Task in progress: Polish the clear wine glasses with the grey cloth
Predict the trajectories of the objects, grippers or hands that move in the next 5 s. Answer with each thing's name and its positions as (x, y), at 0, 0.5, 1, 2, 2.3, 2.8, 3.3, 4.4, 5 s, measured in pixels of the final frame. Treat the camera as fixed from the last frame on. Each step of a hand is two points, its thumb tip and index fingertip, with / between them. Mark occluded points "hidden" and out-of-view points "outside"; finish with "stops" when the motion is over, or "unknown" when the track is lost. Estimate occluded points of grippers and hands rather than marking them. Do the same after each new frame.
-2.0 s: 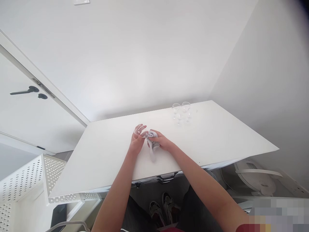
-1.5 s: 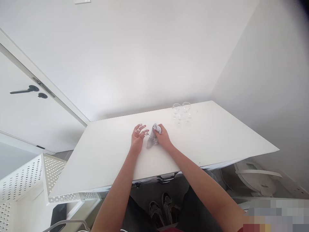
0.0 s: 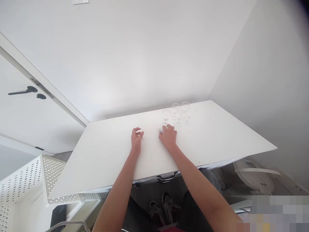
grey cloth: (161, 131) (163, 129) (149, 144) (150, 144) (150, 138) (150, 144) stops
left hand: (143, 132)/(141, 130) (143, 132)/(141, 131) (145, 131)/(145, 137) (147, 132)/(145, 140) (148, 133)/(147, 136) (148, 134)/(147, 139) stops
right hand: (162, 132)/(162, 130) (164, 131)/(165, 128) (151, 146)/(148, 145) (151, 147)/(150, 148) (150, 143)/(149, 136) (171, 108)/(168, 112) (180, 95)/(181, 100) (180, 112)/(179, 112) (181, 113)/(171, 112)

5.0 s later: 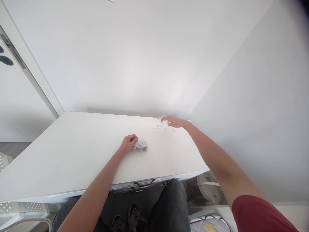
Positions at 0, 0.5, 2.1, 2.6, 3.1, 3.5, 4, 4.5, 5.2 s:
grey cloth: (141, 146) (141, 146) (141, 146) (141, 146) (141, 146) (138, 157) (138, 159) (137, 157) (142, 130)
bunch of clear wine glasses: (167, 126) (164, 125) (88, 131) (84, 133) (86, 128) stops
clear wine glass: hidden hidden hidden hidden hidden (89, 139) (89, 139) (89, 136) (132, 131)
right hand: (169, 126)/(161, 122) (168, 125)/(164, 124) (92, 131)/(83, 131) (87, 131)/(76, 132) (117, 123)/(113, 118) (139, 152)/(138, 150) (144, 154)/(139, 150) (138, 164)/(136, 156) (149, 126)/(148, 126)

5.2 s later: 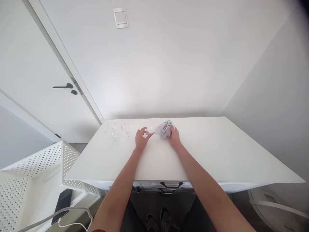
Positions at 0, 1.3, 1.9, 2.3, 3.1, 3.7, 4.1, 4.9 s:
clear wine glass: (154, 131) (158, 126) (159, 128) (159, 129) (160, 127) stops
left hand: (152, 133)/(147, 128) (157, 132)/(155, 127) (158, 133)/(156, 127) (158, 133)/(156, 128) (153, 127)/(149, 129) (152, 126)/(148, 129) stops
right hand: (170, 125)/(169, 126) (163, 125)/(162, 123) (164, 123)/(164, 124) (163, 126)/(163, 126) (163, 130)/(165, 124) (163, 130)/(164, 123) stops

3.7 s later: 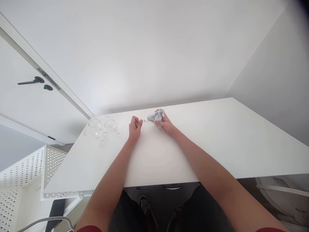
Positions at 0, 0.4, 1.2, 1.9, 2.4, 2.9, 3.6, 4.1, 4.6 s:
grey cloth: (156, 117) (156, 117) (156, 118) (155, 120) (158, 116) (163, 114) (161, 114) (159, 117) (155, 120)
clear wine glass: (151, 119) (151, 119) (151, 119) (150, 121) (153, 118) (155, 118) (144, 112) (156, 120) (154, 121)
left hand: (141, 120)/(137, 124) (141, 119)/(138, 124) (139, 118)/(137, 124) (136, 118)/(135, 124) (144, 122)/(141, 124) (149, 125)/(149, 128) (142, 120)/(144, 124) (152, 127)/(150, 132) (149, 125)/(148, 129)
right hand: (155, 123)/(156, 114) (156, 125)/(156, 116) (154, 123)/(155, 114) (154, 126)/(154, 118) (155, 120)/(159, 114) (156, 119)/(161, 111) (169, 107)/(164, 104) (166, 108)/(156, 111) (158, 112)/(155, 114)

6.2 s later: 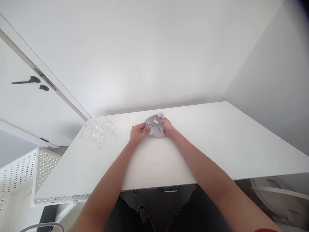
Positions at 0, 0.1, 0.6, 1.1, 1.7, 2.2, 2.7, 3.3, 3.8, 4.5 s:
grey cloth: (155, 126) (153, 122) (151, 122) (154, 122) (147, 128) (148, 131) (146, 127) (144, 132) (149, 134) (146, 130)
clear wine glass: (154, 125) (152, 122) (152, 121) (151, 119) (144, 116) (139, 121) (138, 121) (136, 120) (138, 121) (139, 120)
left hand: (147, 127)/(147, 130) (146, 125)/(145, 129) (149, 131)/(146, 134) (147, 124)/(147, 130) (145, 123)/(141, 128) (138, 121)/(140, 115) (139, 121)/(138, 114) (136, 120)/(137, 114) (138, 121)/(140, 115) (139, 120)/(141, 116)
right hand: (156, 115)/(155, 117) (158, 115)/(155, 115) (150, 126)/(148, 124) (156, 115)/(149, 117) (146, 122)/(143, 125) (143, 128)/(143, 130) (141, 129)/(145, 126) (142, 130)/(144, 129) (142, 129)/(145, 131) (142, 127)/(146, 129)

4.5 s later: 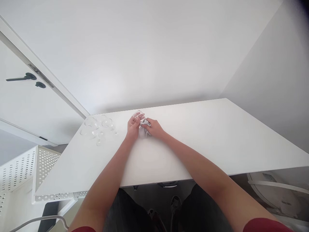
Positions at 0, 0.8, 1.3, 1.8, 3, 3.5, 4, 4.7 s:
grey cloth: (146, 127) (152, 123) (152, 120) (151, 118) (148, 126) (150, 127) (153, 119) (159, 116)
clear wine glass: (139, 118) (140, 118) (147, 118) (147, 119) (146, 118) (143, 120) (139, 117) (140, 118)
left hand: (139, 118)/(140, 114) (141, 118)/(142, 113) (144, 119)/(149, 118) (145, 119)/(149, 120) (142, 118)/(144, 112) (147, 122)/(146, 115) (142, 120)/(136, 111) (143, 120)/(136, 112)
right hand: (141, 125)/(146, 126) (154, 112)/(151, 116) (152, 113)/(147, 109) (148, 116)/(149, 109) (150, 114)/(144, 117) (149, 114)/(149, 123) (152, 114)/(151, 114) (156, 112)/(156, 110)

